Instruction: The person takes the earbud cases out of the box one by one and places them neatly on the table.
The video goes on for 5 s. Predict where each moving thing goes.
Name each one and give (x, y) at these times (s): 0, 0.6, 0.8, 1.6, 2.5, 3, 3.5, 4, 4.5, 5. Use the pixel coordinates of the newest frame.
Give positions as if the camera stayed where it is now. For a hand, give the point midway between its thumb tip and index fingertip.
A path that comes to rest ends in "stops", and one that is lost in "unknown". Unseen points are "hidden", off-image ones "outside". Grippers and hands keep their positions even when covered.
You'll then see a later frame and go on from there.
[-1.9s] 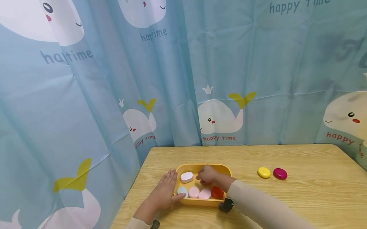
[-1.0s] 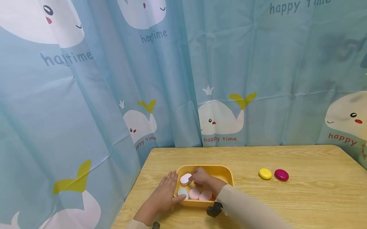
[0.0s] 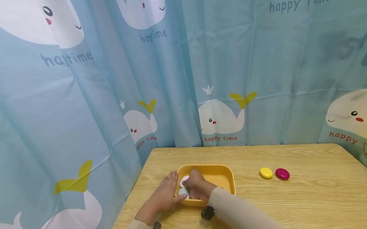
white oval earbud case: (185, 181) (184, 180) (184, 180) (186, 178) (191, 180) (198, 181) (208, 179) (223, 175) (240, 173) hidden
right hand: (186, 181) (184, 182) (183, 181) (186, 178) (191, 180) (198, 180) (208, 178) (222, 174) (239, 171) unknown

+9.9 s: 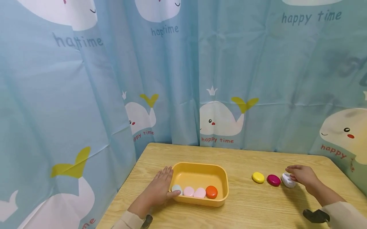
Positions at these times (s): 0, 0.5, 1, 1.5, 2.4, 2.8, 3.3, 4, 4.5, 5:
right hand: (288, 169) (267, 167) (249, 170) (233, 170) (219, 173) (213, 175) (207, 180) (206, 189) (206, 191) (206, 188)

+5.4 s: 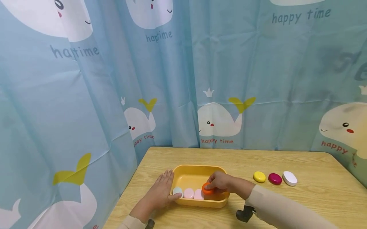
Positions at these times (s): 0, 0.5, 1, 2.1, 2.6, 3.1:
orange earbud case: (208, 188) (211, 187) (215, 186) (244, 180) (256, 179) (272, 176)
right hand: (206, 189) (208, 187) (213, 185) (242, 179) (255, 177) (271, 174)

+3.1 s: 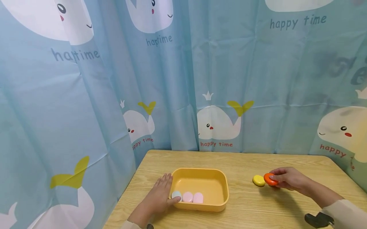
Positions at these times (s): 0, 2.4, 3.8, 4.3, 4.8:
orange earbud case: (271, 179) hidden hidden (304, 184) (304, 184)

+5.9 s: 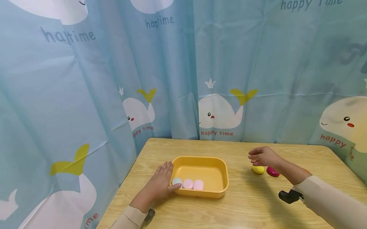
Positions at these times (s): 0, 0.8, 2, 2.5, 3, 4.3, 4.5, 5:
right hand: (250, 156) (225, 162) (205, 174) (201, 180) (197, 185) (199, 184) (198, 183) (201, 181)

